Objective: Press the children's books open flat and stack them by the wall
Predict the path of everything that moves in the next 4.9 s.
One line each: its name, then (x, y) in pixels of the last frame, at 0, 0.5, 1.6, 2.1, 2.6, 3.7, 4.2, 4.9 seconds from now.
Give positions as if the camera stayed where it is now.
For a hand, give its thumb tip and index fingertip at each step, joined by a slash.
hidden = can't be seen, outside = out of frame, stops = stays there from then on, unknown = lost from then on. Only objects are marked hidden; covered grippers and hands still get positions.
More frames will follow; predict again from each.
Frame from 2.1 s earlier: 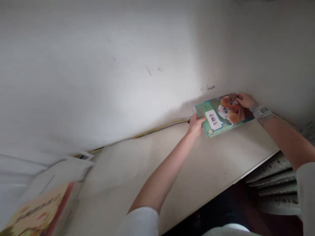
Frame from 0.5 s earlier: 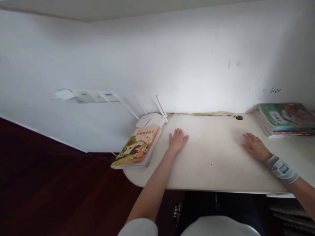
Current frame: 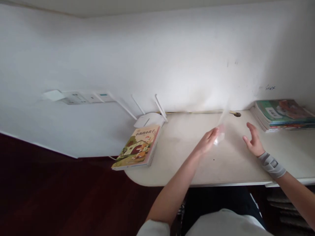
yellow picture book with house illustration: (138, 147) (138, 147) (138, 148) (179, 122) (203, 137) (204, 136) (215, 137) (209, 138)
clear plastic book cover: (220, 128) (224, 136) stops
left hand: (213, 128)/(219, 123) (195, 143)/(202, 141) (154, 147)/(146, 142) (171, 125)/(170, 121) (197, 133)/(198, 131) (196, 134)/(198, 131) (230, 143)/(239, 137) (234, 149)/(238, 146)
right hand: (244, 138)/(248, 124) (238, 154)/(227, 144) (230, 158)/(228, 147) (230, 157)/(228, 146) (230, 158)/(228, 146) (219, 160)/(218, 145) (237, 145)/(238, 136) (241, 143)/(239, 134)

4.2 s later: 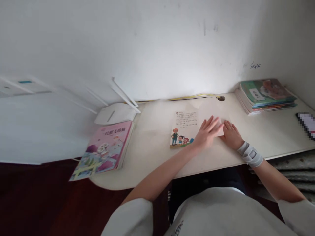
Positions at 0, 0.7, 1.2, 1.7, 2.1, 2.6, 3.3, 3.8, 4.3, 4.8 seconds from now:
yellow picture book with house illustration: (197, 127) (194, 127) (195, 128) (197, 130) (199, 128) (198, 127) (201, 126) (203, 126) (205, 125) (208, 126)
left hand: (212, 133)/(221, 125) (217, 137)/(221, 134) (218, 138)/(222, 134) (219, 141)/(224, 137) (219, 143)/(221, 132) (176, 133)/(169, 126) (172, 137)/(175, 131) (174, 138)/(177, 132) (177, 136)/(179, 132) (177, 136)/(179, 133)
right hand: (221, 133)/(222, 123) (225, 130)/(222, 121) (226, 130)/(224, 119) (226, 129)/(225, 121) (225, 130)/(223, 123) (208, 141)/(208, 127) (211, 142)/(211, 126) (205, 146)/(203, 128) (187, 139)/(186, 125) (198, 135)/(199, 121)

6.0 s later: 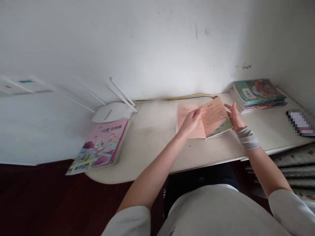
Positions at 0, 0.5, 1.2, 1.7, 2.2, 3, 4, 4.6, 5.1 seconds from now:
yellow picture book with house illustration: (207, 119) (213, 120) (218, 121) (218, 119) (212, 124) (214, 124) (212, 126) stops
left hand: (201, 106)/(206, 111) (186, 114)/(194, 114) (210, 129)/(203, 120) (211, 131)/(204, 122) (195, 136)/(191, 126) (193, 138)/(189, 130) (195, 139)/(188, 128) unknown
right hand: (231, 105)/(222, 106) (224, 121)/(224, 114) (234, 114)/(231, 113) (229, 113)/(224, 113) (193, 131)/(193, 119) (195, 131)/(192, 121) (193, 120)/(193, 110) (198, 119)/(200, 113) (199, 121)/(200, 116)

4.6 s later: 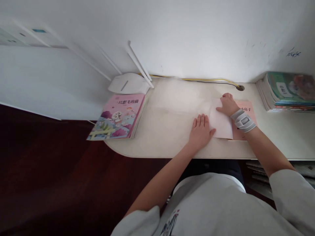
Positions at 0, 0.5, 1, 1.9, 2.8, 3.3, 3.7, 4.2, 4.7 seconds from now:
clear plastic book cover: (208, 117) (209, 117) (208, 115) (205, 114) (206, 114) (205, 115) (202, 116) (202, 116) (199, 117)
right hand: (217, 108)/(220, 102) (218, 110)/(219, 105) (218, 107)/(218, 98) (218, 112)/(214, 104) (211, 110)/(209, 101) (219, 110)/(217, 103) (219, 109)/(220, 100) (217, 117)/(217, 105) (216, 121)/(214, 106)

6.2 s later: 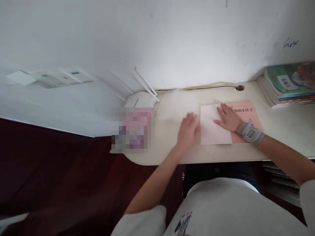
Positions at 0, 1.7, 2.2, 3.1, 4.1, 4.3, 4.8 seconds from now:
yellow picture book with house illustration: (230, 123) (242, 121) (240, 127) (233, 135) (227, 126) stops
clear plastic book cover: (198, 123) (232, 117) (235, 123) (229, 132) (225, 126) stops
left hand: (201, 127)/(200, 116) (231, 113)/(226, 104) (238, 109)/(233, 99) (215, 112)/(215, 114) (225, 130)/(222, 117) (217, 126)/(212, 115) (228, 125)/(226, 113)
right hand: (214, 121)/(217, 108) (245, 116)/(228, 108) (257, 130)/(262, 116) (259, 124)/(257, 125) (226, 129)/(226, 117) (237, 124)/(238, 113) (221, 129)/(224, 114)

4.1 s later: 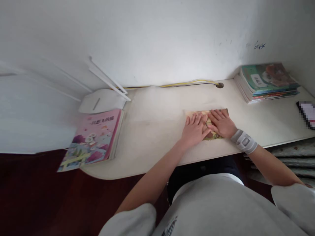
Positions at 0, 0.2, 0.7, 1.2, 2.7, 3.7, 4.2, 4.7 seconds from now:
yellow picture book with house illustration: (209, 125) (210, 125) (208, 124) (207, 125) (211, 127) (239, 114) (267, 76) (269, 76)
clear plastic book cover: (207, 125) (208, 125) (206, 125) (206, 125) (210, 127) (238, 114) (267, 76) (269, 76)
left hand: (208, 129)/(204, 116) (199, 125)/(193, 115) (210, 124)/(208, 112) (192, 120)/(182, 113) (194, 113)/(191, 116) (209, 110)/(214, 109) (187, 131)/(191, 132) (166, 116)/(158, 109)
right hand: (208, 127)/(208, 115) (218, 122)/(219, 111) (203, 128)/(206, 113) (219, 118)/(222, 109) (223, 108)/(224, 109) (242, 119)/(233, 111) (271, 78)/(264, 78) (237, 101)/(233, 94)

